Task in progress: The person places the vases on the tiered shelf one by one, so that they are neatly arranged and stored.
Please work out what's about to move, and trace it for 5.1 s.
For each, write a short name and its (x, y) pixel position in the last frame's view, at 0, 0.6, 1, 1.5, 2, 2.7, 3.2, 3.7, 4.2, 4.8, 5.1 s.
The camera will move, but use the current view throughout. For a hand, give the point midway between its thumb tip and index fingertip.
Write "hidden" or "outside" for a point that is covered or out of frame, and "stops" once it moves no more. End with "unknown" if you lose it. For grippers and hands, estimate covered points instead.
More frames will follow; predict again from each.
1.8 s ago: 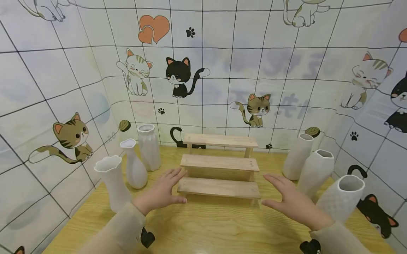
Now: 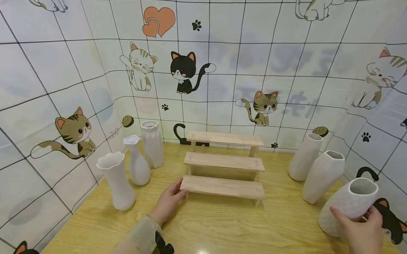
white diamond-textured vase: (347, 207) (333, 192) (313, 181) (287, 172) (270, 168) (258, 166) (250, 166) (244, 166) (241, 166) stops
right hand: (351, 204) (337, 188) (312, 179) (289, 170) (274, 165) (261, 163) (253, 163) (247, 163) (244, 163) stops

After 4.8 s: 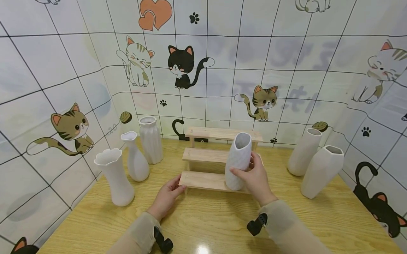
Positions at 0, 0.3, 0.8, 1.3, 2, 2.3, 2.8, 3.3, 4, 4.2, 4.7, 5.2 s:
left hand: (187, 179) (187, 179) (187, 179) (186, 179) (187, 179) (186, 179) (186, 179) (186, 179) (172, 182) (162, 179) (122, 176) (119, 173)
right hand: (241, 159) (240, 159) (241, 159) (251, 164) (264, 176) (265, 180) (264, 185) stops

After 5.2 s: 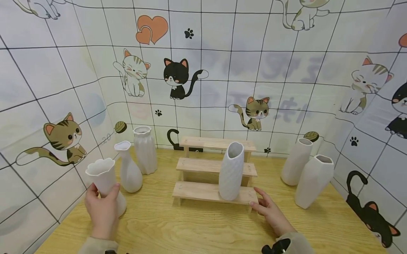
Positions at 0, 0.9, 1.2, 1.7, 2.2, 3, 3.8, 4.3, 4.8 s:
white vase with scalloped rim: (107, 187) (112, 186) (120, 182) (136, 175) (150, 171) (184, 164) (202, 164) (205, 165) (206, 167)
left hand: (111, 182) (118, 179) (124, 176) (141, 170) (155, 166) (189, 159) (208, 158) (210, 159) (212, 161)

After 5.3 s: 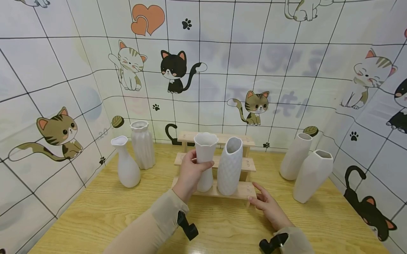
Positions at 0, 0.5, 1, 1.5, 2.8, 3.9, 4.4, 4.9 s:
left hand: (211, 157) (211, 156) (211, 157) (203, 161) (120, 162) (130, 165) (129, 164) (136, 163)

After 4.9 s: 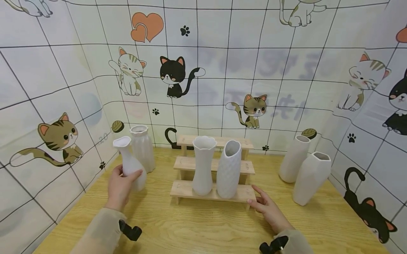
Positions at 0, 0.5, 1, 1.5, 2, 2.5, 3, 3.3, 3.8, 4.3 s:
white narrow-necked bulb vase: (131, 164) (151, 156) (165, 145) (167, 141) (176, 139) (185, 138) (192, 137) (194, 136) stops
left hand: (135, 166) (155, 158) (169, 149) (171, 144) (180, 142) (190, 140) (196, 140) (198, 140) stops

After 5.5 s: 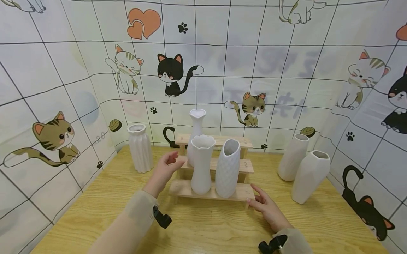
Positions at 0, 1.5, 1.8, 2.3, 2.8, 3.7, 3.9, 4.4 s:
left hand: (183, 156) (178, 186) stops
right hand: (252, 191) (253, 191) (256, 192) (270, 186) (306, 183) (314, 176) (313, 173) (310, 173)

